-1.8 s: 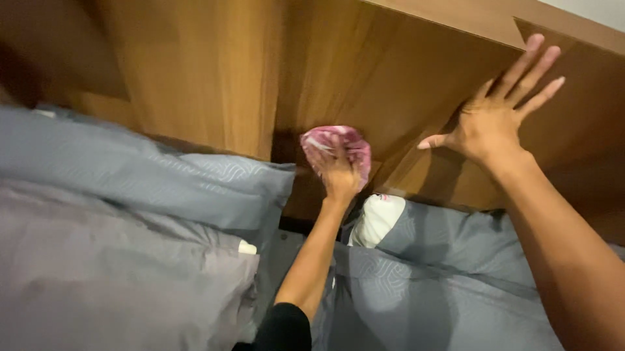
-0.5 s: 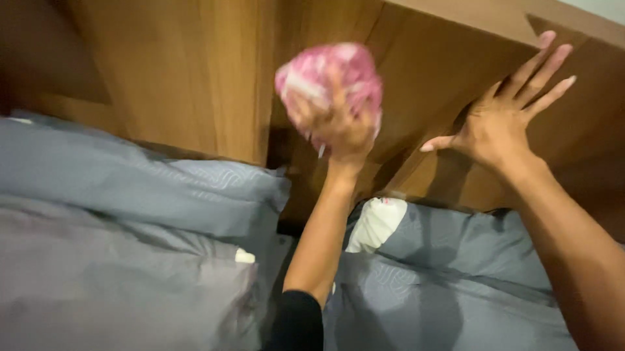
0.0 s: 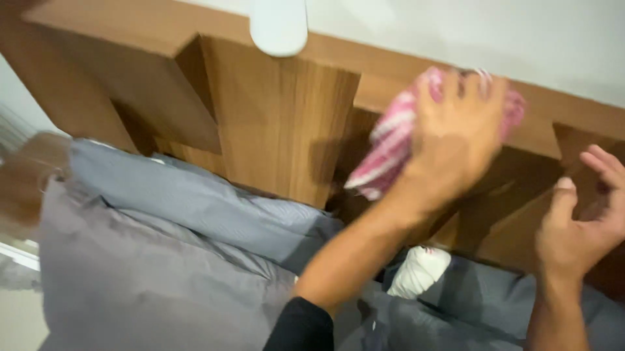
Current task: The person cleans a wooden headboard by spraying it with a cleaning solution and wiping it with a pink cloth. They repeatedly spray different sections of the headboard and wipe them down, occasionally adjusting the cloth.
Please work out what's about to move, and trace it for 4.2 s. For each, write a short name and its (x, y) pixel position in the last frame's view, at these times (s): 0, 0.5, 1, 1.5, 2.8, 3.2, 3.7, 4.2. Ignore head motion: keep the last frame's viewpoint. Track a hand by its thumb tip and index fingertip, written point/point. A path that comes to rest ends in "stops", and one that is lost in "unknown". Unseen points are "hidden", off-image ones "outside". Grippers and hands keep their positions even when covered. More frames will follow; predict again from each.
pink striped cloth: (420, 122) (466, 111) (445, 117) (475, 108) (500, 101) (497, 98) (455, 97) (406, 84)
white spray bottle with blue trigger: (278, 20) (278, 20) outside (285, 160) (337, 172) (324, 170) (270, 31) outside
left hand: (502, 117)/(497, 80) outside outside (324, 14)/(324, 6) (368, 52)/(353, 80) (345, 59)/(333, 89) outside outside
right hand: (556, 173)/(579, 150) (412, 108)/(468, 47) (420, 100)/(436, 58) (443, 93)/(459, 45) (475, 67)/(475, 24) (474, 75)/(483, 29) (437, 63)/(437, 33) (388, 42)/(405, 26)

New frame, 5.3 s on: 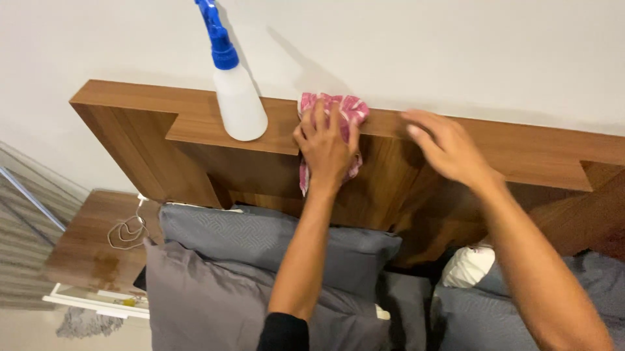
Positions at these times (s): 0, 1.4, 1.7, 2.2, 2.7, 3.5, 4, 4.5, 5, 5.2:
pink striped cloth: (331, 132) (384, 181) (378, 178) (369, 182) (337, 196) (340, 182) (370, 212) (375, 219) (347, 157) (341, 190)
left hand: (353, 121)/(334, 100) (402, 185)/(404, 171) (394, 176)/(393, 159) (385, 186)/(384, 168) (343, 193)/(326, 183) (355, 178)/(337, 166) (380, 216)/(379, 202) (386, 228)/(393, 211) (362, 162)/(348, 143) (352, 201)/(338, 181)
right hand: (413, 130)/(406, 115) (461, 134)/(453, 122) (464, 139)/(457, 127) (448, 156)/(449, 134) (449, 156)/(450, 137) (454, 153)/(448, 138) (450, 153)/(445, 139) (432, 167)/(441, 130) (428, 183)/(441, 128) (428, 183)/(441, 129)

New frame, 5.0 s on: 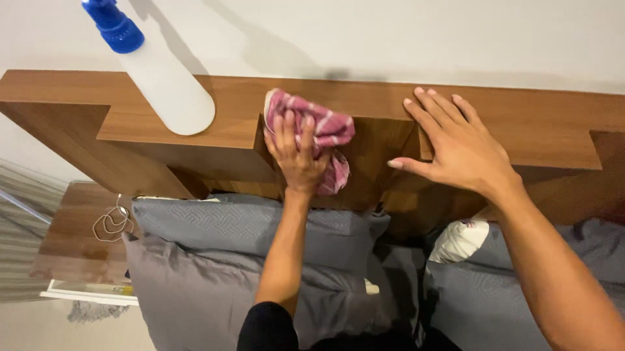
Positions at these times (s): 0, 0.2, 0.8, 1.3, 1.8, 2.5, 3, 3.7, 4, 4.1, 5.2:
pink striped cloth: (311, 135) (311, 168) (358, 196) (366, 124) (337, 126) (346, 131) (392, 159) (277, 210) (314, 219) (333, 219) (310, 211)
left hand: (329, 139)/(309, 120) (324, 179)/(307, 159) (368, 208)/(380, 192) (396, 116)/(379, 92) (372, 100)/(355, 91) (372, 100)/(355, 102) (397, 134)/(385, 136) (282, 202)/(267, 185) (310, 224)/(280, 180) (327, 245)/(301, 185) (292, 215)/(261, 191)
right hand: (394, 167)/(411, 99) (394, 166)/(411, 100) (395, 162)/(411, 101) (415, 138)/(428, 93) (424, 144)/(443, 102) (432, 127)/(433, 104) (396, 170)/(419, 105) (294, 239)/(298, 193) (326, 223)/(329, 202) (339, 223)/(342, 202) (333, 195)/(322, 177)

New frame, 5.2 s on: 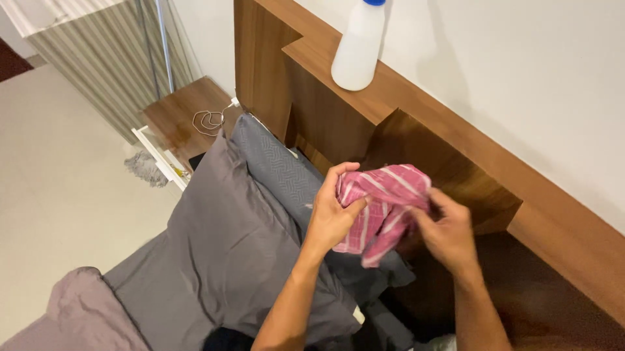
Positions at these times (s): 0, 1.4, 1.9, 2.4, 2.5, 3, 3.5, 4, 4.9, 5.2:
pink striped cloth: (379, 207) (280, 76) (290, 70) (266, 120) (260, 119) (267, 161) (263, 165) (255, 150) (250, 155) (254, 142)
left hand: (367, 198)/(357, 165) (294, 52)/(289, 25) (295, 48)/(297, 17) (273, 109)/(274, 76) (268, 107)/(268, 76) (222, 161)/(247, 117) (240, 150)/(246, 138) (222, 104)/(235, 105) (225, 96)/(226, 90) (222, 92)/(226, 87)
right hand: (404, 209)/(405, 190) (362, 130)/(386, 117) (376, 125)/(396, 109) (399, 130)/(411, 120) (387, 137)/(399, 132) (288, 162)/(306, 145) (283, 158)/(291, 152) (288, 166)/(300, 159) (275, 186)/(288, 174) (288, 164)/(308, 147)

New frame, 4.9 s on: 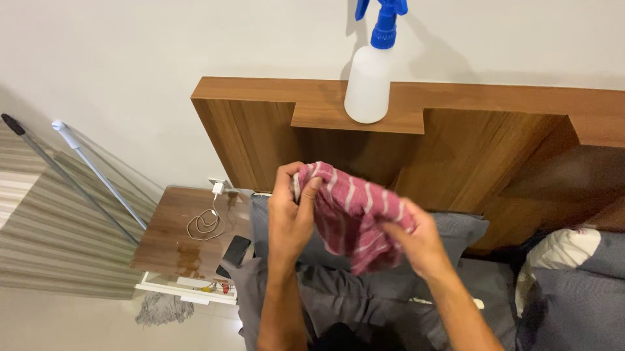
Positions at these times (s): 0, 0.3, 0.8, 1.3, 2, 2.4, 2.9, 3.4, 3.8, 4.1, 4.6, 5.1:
pink striped cloth: (353, 214) (358, 201) (367, 212) (394, 213) (397, 190) (388, 206) (387, 185) (306, 204) (288, 210) (282, 211) (290, 208) (295, 206)
white spray bottle with blue trigger: (374, 64) (374, 64) (374, 64) (374, 64) (374, 64) (374, 64) (374, 64) (374, 64) (368, 64) (423, 127) (443, 164) (491, 167)
left hand: (318, 179)/(309, 173) (311, 177)/(304, 171) (293, 174)/(292, 168) (406, 181)/(404, 165) (364, 193)/(367, 175) (368, 195)/(370, 177) (335, 208)/(323, 173) (303, 200)/(279, 175) (278, 208)/(276, 185) (270, 208)/(268, 184) (279, 203)/(279, 188) (282, 200)/(283, 185)
right hand: (380, 226)/(379, 209) (393, 199)/(398, 175) (428, 227)/(420, 205) (408, 208)/(398, 204) (422, 190)/(426, 165) (409, 228)/(409, 173) (383, 200)/(400, 165) (380, 108)/(392, 85) (364, 18)/outside (420, 60)/(412, 55) (411, 113)/(406, 122) (454, 105)/(461, 139)

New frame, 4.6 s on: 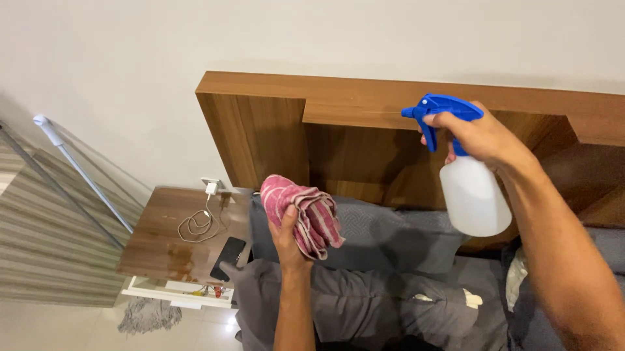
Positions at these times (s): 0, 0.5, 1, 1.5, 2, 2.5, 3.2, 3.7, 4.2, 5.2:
pink striped cloth: (302, 214) (307, 213) (301, 185) (339, 111) (330, 112) (393, 116) (412, 117) (373, 121) (312, 120) (306, 139)
white spray bottle with blue trigger: (468, 173) (511, 175) (514, 132) (490, 57) (523, 61) (537, 71) stops
left hand: (291, 209)/(289, 194) (295, 207)/(294, 190) (291, 177)/(263, 161) (350, 101)/(332, 77) (342, 93)/(326, 71) (424, 108)/(408, 82) (451, 110)/(437, 86) (407, 113)/(388, 89) (334, 110)/(316, 89) (336, 137)/(317, 111)
right hand: (432, 118)/(424, 127) (476, 111)/(479, 145) (507, 78)/(501, 89) outside (482, 103)/(553, 63) (450, 97)/(447, 85) (460, 86)/(450, 83) (423, 101)/(418, 94) (391, 119)/(393, 108) (389, 128)/(384, 106)

